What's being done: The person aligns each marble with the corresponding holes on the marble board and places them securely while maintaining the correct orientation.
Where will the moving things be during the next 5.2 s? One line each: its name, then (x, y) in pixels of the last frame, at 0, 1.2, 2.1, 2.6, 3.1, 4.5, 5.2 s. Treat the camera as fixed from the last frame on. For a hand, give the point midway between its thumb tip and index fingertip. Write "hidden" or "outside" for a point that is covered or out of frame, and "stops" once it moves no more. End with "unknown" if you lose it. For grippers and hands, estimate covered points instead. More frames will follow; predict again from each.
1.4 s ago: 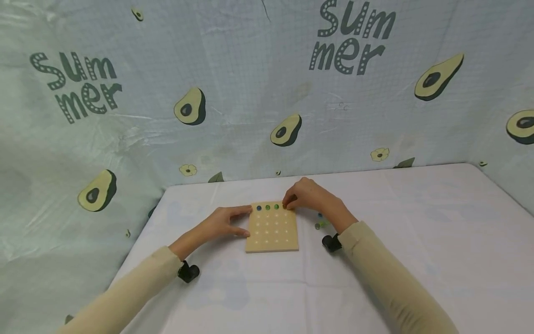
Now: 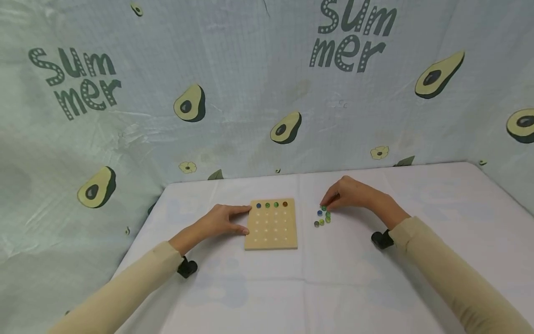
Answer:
teal-green glass marble: (324, 208) (321, 204) (313, 200) (308, 201) (301, 203) (260, 210) (259, 212)
right hand: (321, 210) (318, 206) (310, 202) (306, 203) (299, 204) (257, 211) (254, 212)

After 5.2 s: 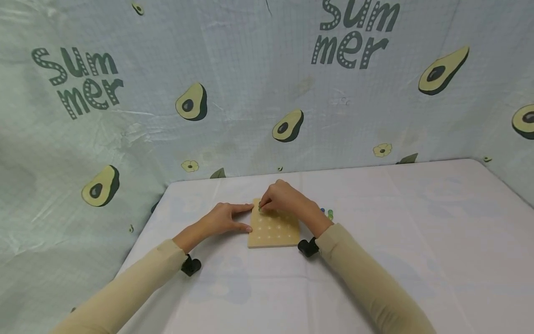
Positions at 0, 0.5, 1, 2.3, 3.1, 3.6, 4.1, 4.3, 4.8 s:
green glass marble: (330, 212) (330, 212) (330, 212) (330, 213) (329, 208) (324, 204) (316, 204) (313, 204) (302, 204)
right hand: (256, 210) (256, 211) (282, 202) (327, 214) (327, 210) (322, 206) (314, 206) (310, 206) (299, 206)

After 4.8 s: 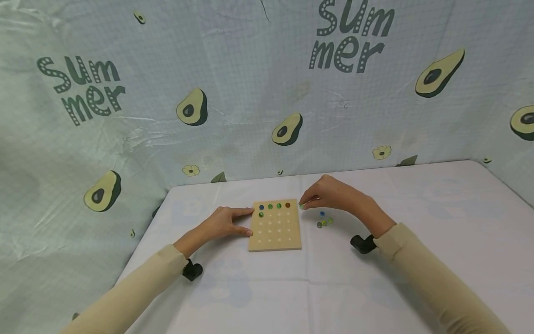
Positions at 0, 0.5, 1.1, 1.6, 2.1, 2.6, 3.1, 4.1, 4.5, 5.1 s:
green glass marble: (302, 207) (297, 207) (282, 209) (272, 212) stops
right hand: (299, 209) (294, 210) (279, 212) (268, 214) (265, 214) (265, 215) (284, 211) (318, 215) stops

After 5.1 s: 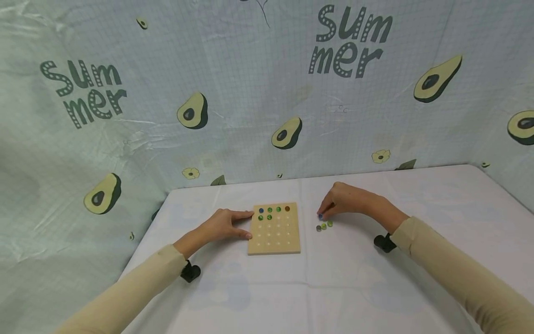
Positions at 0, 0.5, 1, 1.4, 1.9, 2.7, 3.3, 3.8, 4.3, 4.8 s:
blue glass marble: (320, 216) (316, 211) (310, 210) (305, 210) (295, 214) (282, 215) stops
right hand: (317, 218) (313, 214) (308, 213) (303, 212) (293, 216) (280, 216) (277, 215) (276, 216) (282, 214) (314, 212)

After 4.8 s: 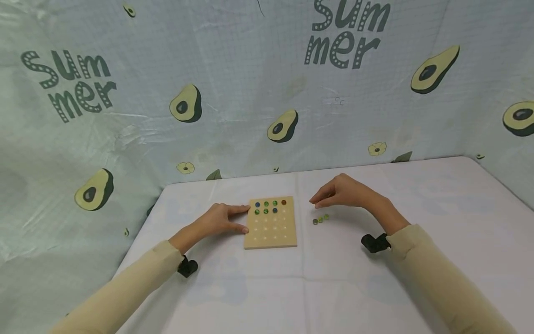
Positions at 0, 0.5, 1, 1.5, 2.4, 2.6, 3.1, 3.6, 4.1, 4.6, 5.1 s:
light green glass marble: (326, 217) (326, 217) (326, 217) (326, 217) (326, 214) (325, 213) (318, 209) (310, 208) (308, 208) (303, 206) (296, 206)
right hand: (311, 206) (322, 214) (323, 218) (323, 218) (323, 215) (321, 214) (315, 211) (307, 209) (305, 209) (300, 208) (293, 208)

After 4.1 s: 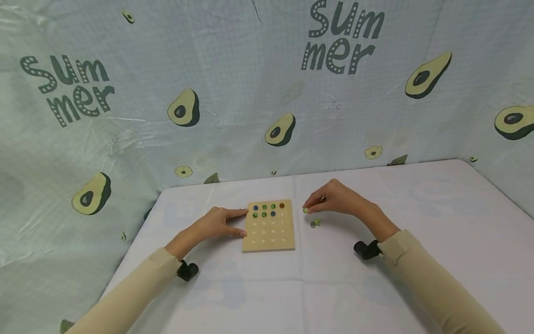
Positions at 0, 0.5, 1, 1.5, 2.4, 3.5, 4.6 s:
light green glass marble: (305, 211) (300, 209) (294, 209) (289, 208) (284, 210) stops
right hand: (303, 212) (298, 211) (290, 211) (286, 209) (281, 210) (278, 212) (289, 212)

